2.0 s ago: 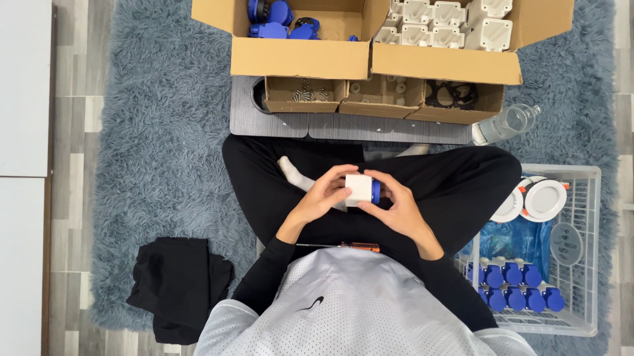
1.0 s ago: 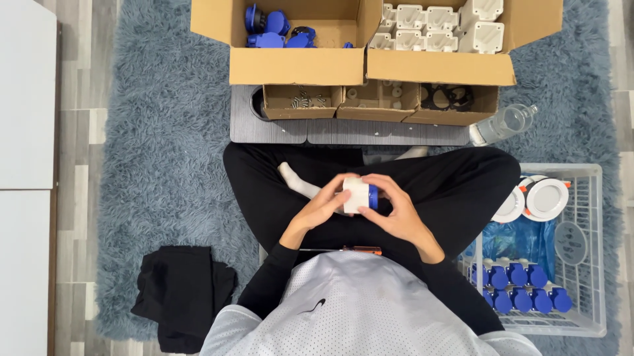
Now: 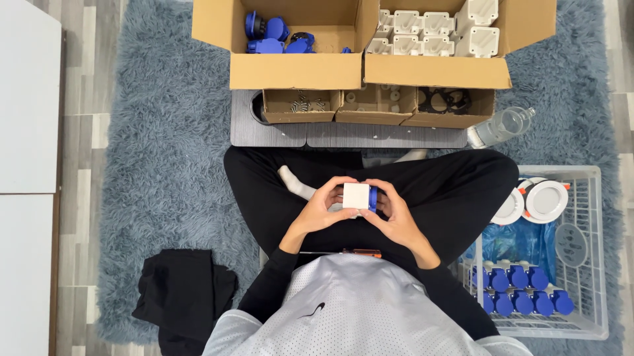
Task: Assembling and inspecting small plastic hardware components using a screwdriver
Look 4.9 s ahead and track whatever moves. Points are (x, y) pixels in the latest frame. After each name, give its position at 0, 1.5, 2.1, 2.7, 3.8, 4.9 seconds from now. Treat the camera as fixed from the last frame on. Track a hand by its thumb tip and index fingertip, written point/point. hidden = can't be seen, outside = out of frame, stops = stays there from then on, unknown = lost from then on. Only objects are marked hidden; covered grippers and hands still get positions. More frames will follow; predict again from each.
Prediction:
assembled white and blue socket: (359, 196) (382, 209) (414, 200) (583, 251) (554, 272) (554, 272)
left hand: (358, 214)/(356, 179) (347, 201)/(360, 187) (395, 224)/(397, 194) (380, 210)/(383, 195) (354, 138)/(358, 129) (300, 57)/(286, 37)
right hand: (362, 213)/(368, 181) (371, 223)/(385, 201) (406, 211)/(410, 185) (562, 256)/(587, 247) (544, 212)/(542, 203) (465, 161)/(466, 161)

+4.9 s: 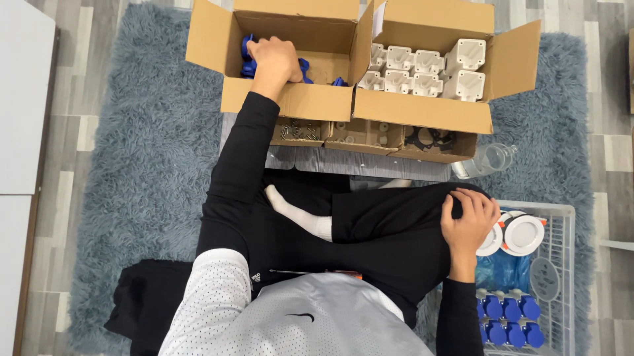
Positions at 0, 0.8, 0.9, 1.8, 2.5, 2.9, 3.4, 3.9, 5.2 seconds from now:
blue socket cap with black core: (260, 65) (293, 137) (298, 153) (346, 187) (341, 174) (340, 170) (338, 166) (339, 167) (338, 161)
black rubber gasket: hidden hidden hidden hidden hidden hidden (435, 138) (444, 143) (348, 183)
left hand: (296, 80)/(284, 59) (309, 156)/(283, 133) (315, 169)/(287, 153) (350, 206)/(350, 188) (350, 189)/(341, 176) (348, 186)/(340, 173) (346, 182)/(339, 172) (345, 182)/(339, 172) (338, 187)/(339, 187)
right hand: (451, 195)/(452, 195) (457, 179)/(457, 177) (440, 168)/(442, 161) (408, 127)/(427, 133) (416, 144)/(436, 135) (427, 140)/(436, 131) (441, 143)/(439, 140) (445, 151)/(450, 138) (355, 191)/(353, 184)

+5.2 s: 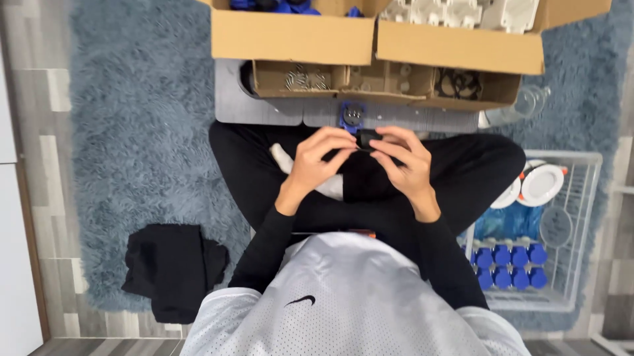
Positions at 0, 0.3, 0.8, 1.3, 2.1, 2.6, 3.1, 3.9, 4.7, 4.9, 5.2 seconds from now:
blue socket cap with black core: (352, 116) (352, 116) (352, 116) (357, 116) (354, 118) (354, 117) (355, 118) (347, 118) (343, 137) (349, 153) (338, 159)
black rubber gasket: (366, 139) (364, 131) (359, 128) (359, 120) (354, 115) (354, 113) (355, 115) (347, 116) (343, 137) (349, 153) (340, 158)
left hand: (354, 145)/(356, 146) (351, 138)/(354, 138) (347, 131)/(350, 131) (347, 130)/(354, 129) (340, 119)/(348, 120) (343, 119)/(350, 119) (344, 123)/(347, 124) (354, 139)/(337, 97) (356, 151)/(338, 124) (359, 171)/(337, 139) (349, 177)/(324, 146)
right hand: (373, 148)/(371, 141) (373, 141)/(372, 138) (370, 135)/(370, 133) (369, 126)/(378, 112) (365, 122)/(363, 120) (365, 120)/(362, 119) (364, 124)/(362, 124) (362, 128)/(360, 127) (418, 97)/(410, 105) outside/(522, 0) (506, 5)/(512, 6)

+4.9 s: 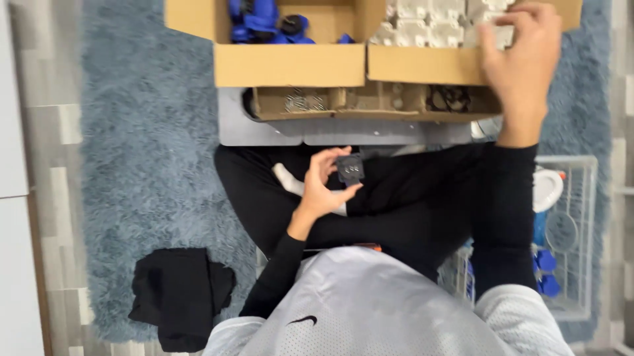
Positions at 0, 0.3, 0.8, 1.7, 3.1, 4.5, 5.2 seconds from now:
blue socket cap with black core: (350, 169) (339, 174) (312, 177) (358, 212) (311, 193) (300, 191) (320, 193)
black rubber gasket: (350, 169) (341, 174) (314, 177) hidden hidden hidden hidden
white plastic socket housing: (495, 35) (491, 30) (449, 133) (374, 213) (328, 194) (315, 193) (332, 193)
small white round plug: hidden hidden hidden hidden hidden (361, 162) (345, 191)
left hand: (360, 186)/(337, 156) (351, 191)/(325, 164) (322, 190)/(315, 159) (371, 225)/(367, 200) (313, 182)/(316, 169) (307, 182)/(307, 171) (333, 188)/(324, 173)
right hand: (486, 23)/(498, 23) (485, 27)/(490, 27) (469, 128)/(461, 110) (362, 218)/(364, 187) (366, 147)/(365, 119) (358, 169)/(360, 157) (347, 195)/(343, 186)

